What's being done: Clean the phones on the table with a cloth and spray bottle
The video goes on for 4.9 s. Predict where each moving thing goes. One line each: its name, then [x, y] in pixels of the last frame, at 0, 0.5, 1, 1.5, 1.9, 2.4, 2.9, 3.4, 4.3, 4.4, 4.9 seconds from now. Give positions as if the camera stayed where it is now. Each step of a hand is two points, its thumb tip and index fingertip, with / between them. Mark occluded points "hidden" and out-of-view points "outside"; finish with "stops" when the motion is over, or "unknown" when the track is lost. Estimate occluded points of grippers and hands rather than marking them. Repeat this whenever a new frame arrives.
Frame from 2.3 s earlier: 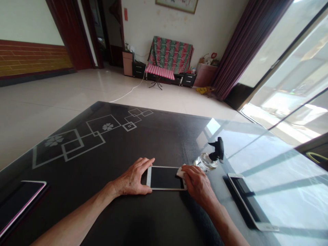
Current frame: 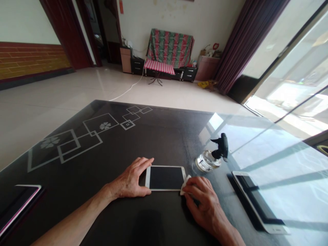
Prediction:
small white cloth: [184, 186] [176, 187] [185, 186] [178, 187] [176, 190] [180, 189] [159, 189] [174, 187] [156, 187] [157, 187] [170, 186]
right hand: [188, 193]/[183, 193] [178, 195]/[172, 195] [189, 191]/[183, 191] [182, 193]/[175, 191] [182, 195]/[175, 193] [185, 192]/[179, 192] [165, 192]/[158, 194] [179, 188]/[174, 192] [161, 191]/[154, 193] [163, 190]/[156, 192] [176, 186]/[173, 191]

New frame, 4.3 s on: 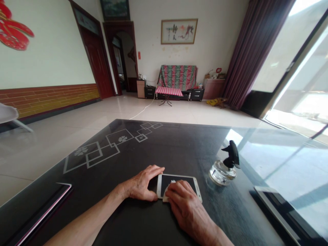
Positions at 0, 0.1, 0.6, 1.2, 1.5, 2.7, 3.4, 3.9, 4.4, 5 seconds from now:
small white cloth: [167, 193] [169, 193] [181, 195] [169, 193] [169, 194] [179, 193] [168, 189] [182, 194] [188, 195] [166, 193]
left hand: [155, 199]/[167, 169] [155, 199]/[167, 169] [154, 199]/[167, 169] [155, 199]/[166, 168] [155, 198]/[167, 169] [153, 191]/[167, 169] [154, 186]/[167, 168] [154, 186]/[167, 168] stops
right hand: [173, 198]/[166, 199] [175, 197]/[168, 199] [188, 194]/[185, 200] [173, 197]/[166, 199] [174, 197]/[168, 199] [185, 198]/[175, 198] [173, 193]/[163, 191] [188, 199]/[179, 198] [193, 201]/[183, 196] [172, 198]/[164, 199]

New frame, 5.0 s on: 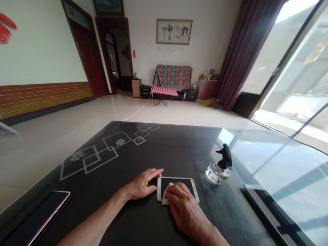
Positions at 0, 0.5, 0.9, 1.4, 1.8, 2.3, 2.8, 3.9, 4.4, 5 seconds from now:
small white cloth: [166, 195] [191, 195] [188, 182] [190, 184] [193, 198] [188, 183] [191, 194] [190, 190] [184, 182] [186, 182]
left hand: [154, 187]/[166, 170] [156, 201]/[165, 171] [159, 204]/[164, 170] stops
right hand: [172, 200]/[165, 202] [197, 199]/[189, 197] [192, 182]/[186, 182] [194, 187]/[187, 184] [198, 203]/[189, 200] [192, 184]/[186, 185] [197, 198]/[188, 196] [194, 193]/[186, 193] [189, 182]/[183, 184] [189, 183]/[184, 184]

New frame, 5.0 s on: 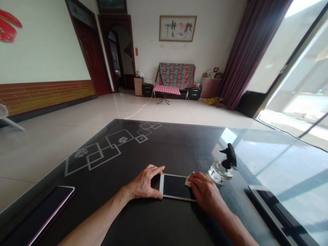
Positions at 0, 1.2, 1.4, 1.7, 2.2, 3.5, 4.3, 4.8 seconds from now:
small white cloth: [189, 181] [163, 175] [163, 177] [161, 181] [162, 183] [190, 193] [195, 192] [193, 178]
left hand: [161, 200]/[166, 167] [162, 199]/[166, 163] [162, 199]/[166, 163] [162, 198]/[165, 162] [162, 198]/[166, 163] [159, 197]/[166, 165] [159, 195]/[166, 167] [156, 194]/[166, 166]
right hand: [192, 182]/[187, 183] [167, 175]/[162, 178] [165, 178]/[161, 180] [166, 181]/[162, 185] [166, 184]/[161, 189] [194, 196]/[188, 196] [199, 194]/[193, 193] [195, 178]/[192, 180]

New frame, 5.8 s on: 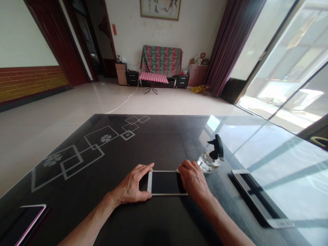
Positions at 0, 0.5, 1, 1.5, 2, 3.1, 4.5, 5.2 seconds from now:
small white cloth: [179, 169] [157, 170] [177, 170] [179, 170] [183, 172] [186, 171] [185, 190] [188, 190]
right hand: [181, 170]/[179, 175] [162, 171]/[160, 175] [180, 169]/[178, 174] [182, 169]/[179, 172] [186, 173]/[182, 176] [185, 176]/[182, 178] [188, 196]/[182, 195] [191, 196]/[187, 199]

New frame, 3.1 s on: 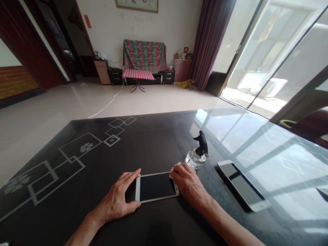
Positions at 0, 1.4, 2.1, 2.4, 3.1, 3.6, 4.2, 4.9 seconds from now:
small white cloth: [174, 171] [174, 191] [177, 191] [166, 194] [169, 193] [141, 199] [139, 202] [137, 181]
left hand: [133, 199]/[141, 169] [137, 201]/[142, 169] [137, 203]/[141, 169] [138, 203]/[141, 168] [139, 205]/[141, 169] [130, 201]/[142, 170] [129, 187]/[142, 169] [130, 183]/[141, 169]
right hand: [173, 176]/[171, 179] [177, 197]/[171, 198] [180, 197]/[176, 200] [169, 199]/[166, 203] [171, 197]/[167, 201] [144, 198]/[144, 205] [143, 202]/[140, 211] [141, 187]/[137, 192]

